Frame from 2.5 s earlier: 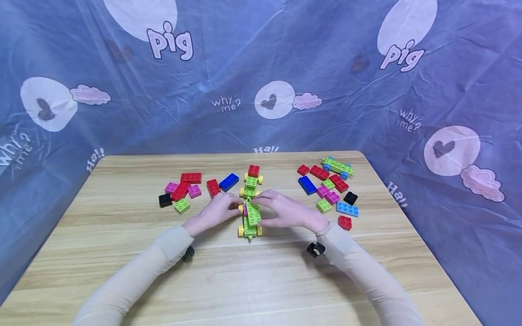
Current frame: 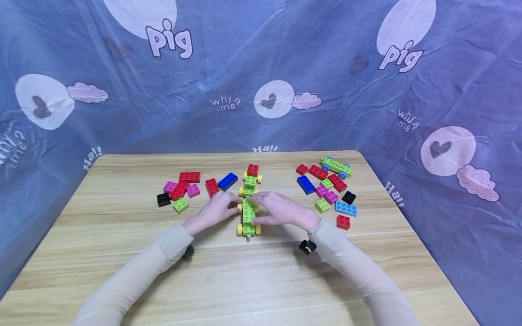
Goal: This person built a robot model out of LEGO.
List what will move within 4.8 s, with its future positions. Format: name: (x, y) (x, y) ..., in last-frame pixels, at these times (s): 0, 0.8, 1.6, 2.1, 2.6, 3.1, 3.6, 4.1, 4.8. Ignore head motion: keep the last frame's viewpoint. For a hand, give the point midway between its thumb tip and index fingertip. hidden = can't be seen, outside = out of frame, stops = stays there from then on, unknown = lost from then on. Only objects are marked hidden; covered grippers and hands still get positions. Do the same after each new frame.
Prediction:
right hand: (253, 213) (252, 213) (252, 206) (254, 205) (254, 205) (252, 206) (253, 207) (253, 207) (277, 178)

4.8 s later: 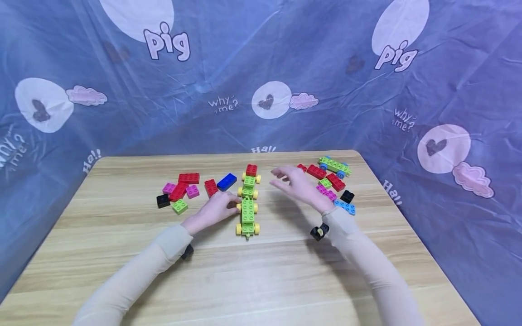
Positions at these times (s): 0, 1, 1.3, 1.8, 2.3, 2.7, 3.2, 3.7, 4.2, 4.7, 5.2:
small red square brick: (302, 168) (294, 170) (293, 170) (290, 169) (280, 169) (270, 178) (259, 193) (251, 200) stops
right hand: (276, 178) (298, 167) (296, 169) (293, 170) (284, 170) (273, 178) (262, 195) (253, 202) stops

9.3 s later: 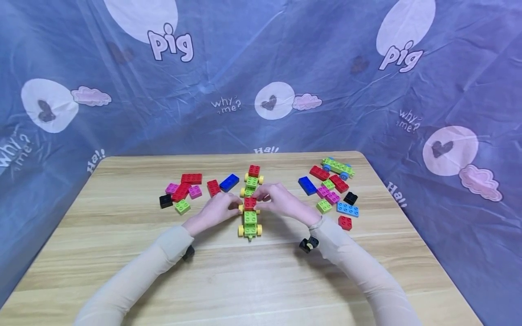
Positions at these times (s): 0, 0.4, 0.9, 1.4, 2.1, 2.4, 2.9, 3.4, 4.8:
lime green rectangular brick: (250, 216) (250, 216) (250, 216) (250, 216) (250, 216) (250, 216) (250, 216) (251, 216) (265, 215)
green toy car base with yellow wheels: (250, 223) (250, 223) (250, 223) (250, 223) (250, 223) (250, 223) (250, 223) (251, 223) (265, 222)
small red square brick: (250, 204) (249, 204) (249, 204) (249, 204) (249, 204) (249, 204) (250, 203) (251, 203) (267, 202)
left hand: (246, 210) (246, 210) (247, 206) (249, 203) (251, 203) (252, 203) (252, 203) (252, 204) (269, 203)
right hand: (257, 204) (257, 205) (256, 204) (257, 204) (257, 205) (257, 205) (259, 205) (260, 206) (315, 195)

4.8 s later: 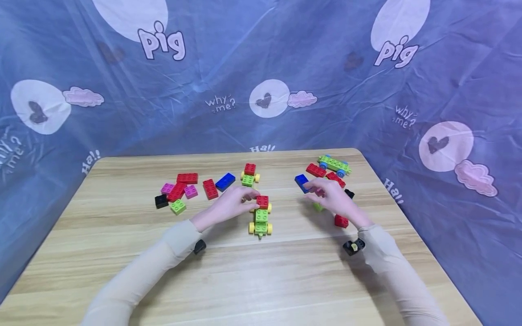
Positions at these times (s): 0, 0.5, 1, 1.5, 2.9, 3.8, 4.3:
lime green rectangular brick: (261, 214) (263, 209) (267, 205) (269, 203) (272, 199) stops
green toy car base with yellow wheels: (261, 221) (263, 216) (266, 212) (268, 210) (271, 206) stops
small red square brick: (263, 201) (264, 196) (268, 193) (270, 191) (273, 187) stops
light blue flat brick: (343, 207) (343, 207) (343, 206) (344, 206) (352, 209) (360, 218) (360, 224)
left hand: (264, 202) (267, 197) (269, 194) (272, 191) (275, 187) stops
right hand: (311, 194) (341, 196) (346, 204) (350, 206) (359, 211) (374, 221) (372, 225)

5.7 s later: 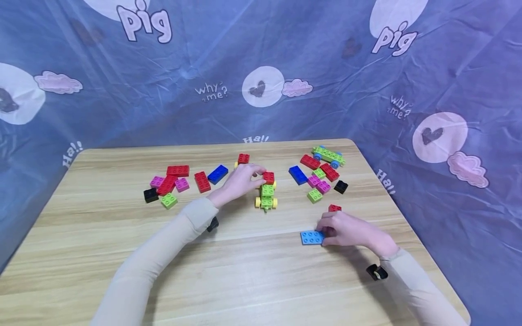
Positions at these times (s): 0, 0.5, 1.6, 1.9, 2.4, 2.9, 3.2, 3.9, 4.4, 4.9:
light blue flat brick: (314, 237) (296, 232) (267, 221) (263, 221) (255, 219) (252, 220) (251, 221) (245, 223) stops
dark blue rectangular brick: (218, 174) (218, 174) (218, 174) (218, 174) (219, 174) (220, 174) (221, 169) (216, 174) (218, 189) (211, 205)
left hand: (271, 176) (272, 173) (236, 166) (226, 168) (228, 175) (226, 174) (228, 168) (225, 174) (228, 189) (222, 203)
right hand: (326, 241) (307, 236) (278, 224) (274, 224) (266, 222) (263, 223) (263, 224) (258, 226) stops

